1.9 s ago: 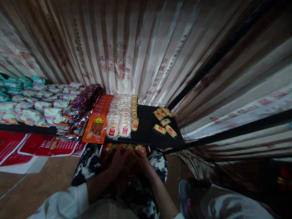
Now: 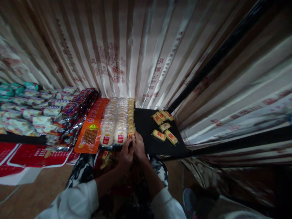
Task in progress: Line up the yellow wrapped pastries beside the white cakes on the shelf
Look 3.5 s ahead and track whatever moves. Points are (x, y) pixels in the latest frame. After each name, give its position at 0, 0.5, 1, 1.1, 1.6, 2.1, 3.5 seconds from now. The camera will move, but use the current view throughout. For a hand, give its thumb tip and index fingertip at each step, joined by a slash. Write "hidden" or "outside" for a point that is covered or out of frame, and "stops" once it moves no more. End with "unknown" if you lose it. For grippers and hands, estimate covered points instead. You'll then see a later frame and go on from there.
left hand: (132, 148)/(132, 140) (131, 147)/(132, 139) (125, 157)/(129, 152) (120, 163)/(124, 159) (118, 156)/(121, 153) unknown
right hand: (134, 136)/(133, 131) (133, 136)/(132, 130) (135, 140)/(137, 134) (135, 149)/(135, 144) (124, 161)/(123, 153) unknown

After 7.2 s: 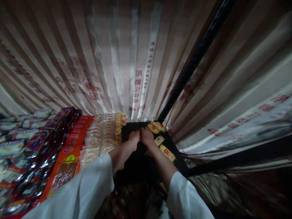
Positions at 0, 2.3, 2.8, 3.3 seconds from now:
yellow wrapped pastry: (147, 130) (124, 122) stops
left hand: (139, 132)/(141, 133) (137, 119)/(134, 118) unknown

